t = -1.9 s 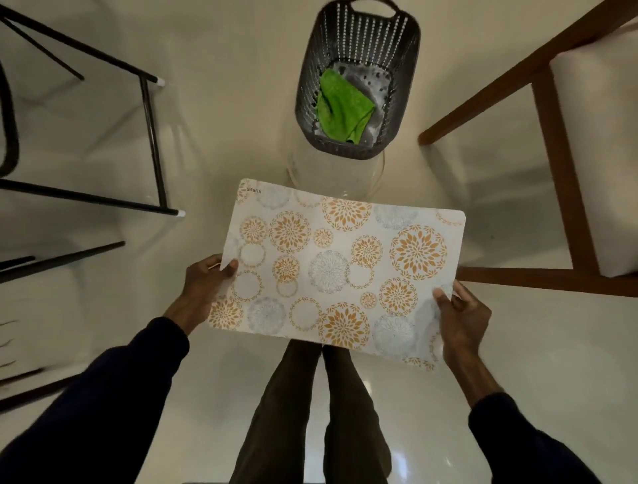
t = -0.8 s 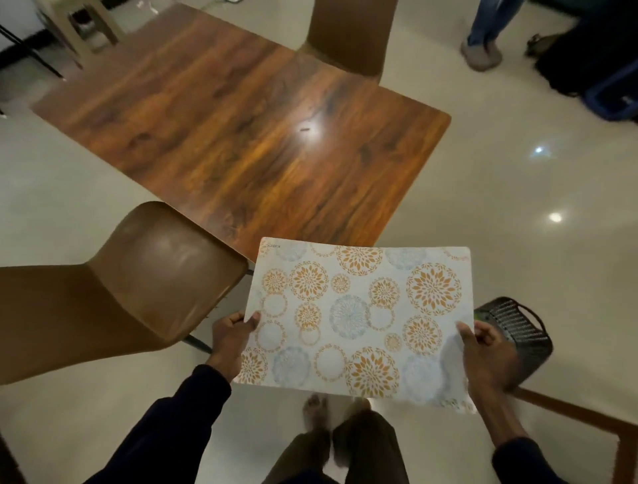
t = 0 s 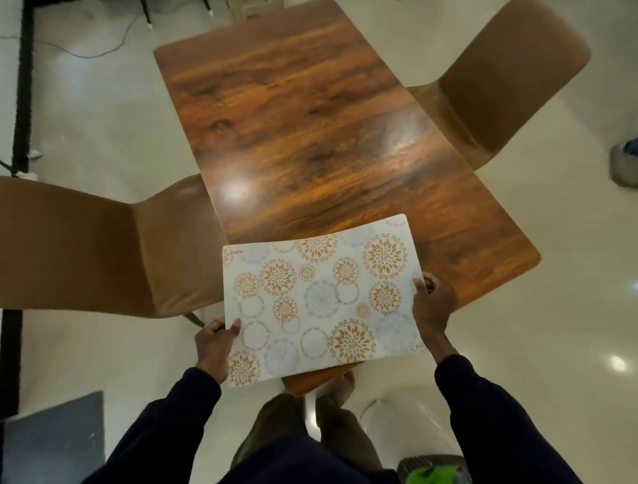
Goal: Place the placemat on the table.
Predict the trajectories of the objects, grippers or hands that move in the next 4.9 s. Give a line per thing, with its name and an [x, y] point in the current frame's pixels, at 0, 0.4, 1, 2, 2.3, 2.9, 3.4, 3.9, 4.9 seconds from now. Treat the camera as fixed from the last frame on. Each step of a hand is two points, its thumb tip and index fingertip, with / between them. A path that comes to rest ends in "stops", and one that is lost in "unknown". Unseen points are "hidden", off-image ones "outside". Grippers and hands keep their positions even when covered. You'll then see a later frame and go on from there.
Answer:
white floral placemat: [322, 302] [327, 293] [325, 294] [321, 276] [317, 277] [351, 271] [389, 240] [384, 180] [364, 121]
white floral placemat: hidden hidden hidden hidden [314, 287] [314, 287] [300, 284] stops
left hand: [240, 324]/[239, 319] [247, 328]/[244, 325] [262, 275]/[253, 268] [275, 301]/[250, 287] [295, 328]/[265, 324] [331, 317]/[308, 300] [377, 286]/[352, 266] [395, 221]/[372, 206] [367, 151]/[349, 135]
right hand: [419, 277]/[415, 278] [415, 252]/[409, 256] [403, 262]/[415, 252] [364, 279]/[368, 251] [376, 260]/[353, 231] [386, 255]/[381, 231] [414, 264]/[417, 238] [415, 193]/[413, 171] [393, 127]/[389, 110]

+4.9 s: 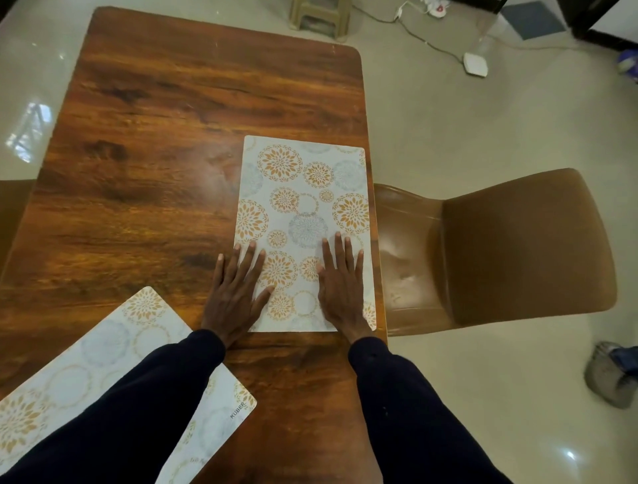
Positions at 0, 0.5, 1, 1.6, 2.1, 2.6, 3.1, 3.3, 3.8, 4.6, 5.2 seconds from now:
white floral placemat: [105, 404] [105, 404] [105, 404] [105, 404] [105, 404] [93, 424] [118, 420] [116, 397] [137, 365] [152, 260] [154, 239]
left hand: [269, 286]/[258, 252] [270, 294]/[257, 259] [275, 308]/[261, 270] [276, 313]/[262, 275] [275, 313]/[262, 275] [181, 371]/[170, 336] [57, 459]/[41, 418] [35, 451]/[19, 408] [37, 448]/[29, 401] [53, 343]/[43, 302] [58, 311]/[46, 271]
right hand: [324, 266]/[331, 241] [318, 281]/[330, 256] [323, 289]/[334, 263] [325, 293]/[336, 266] [324, 294]/[335, 266] [268, 352]/[272, 321] [151, 431]/[169, 381] [137, 388]/[143, 344] [85, 438]/[107, 396] [108, 336]/[127, 300] [114, 309]/[132, 275]

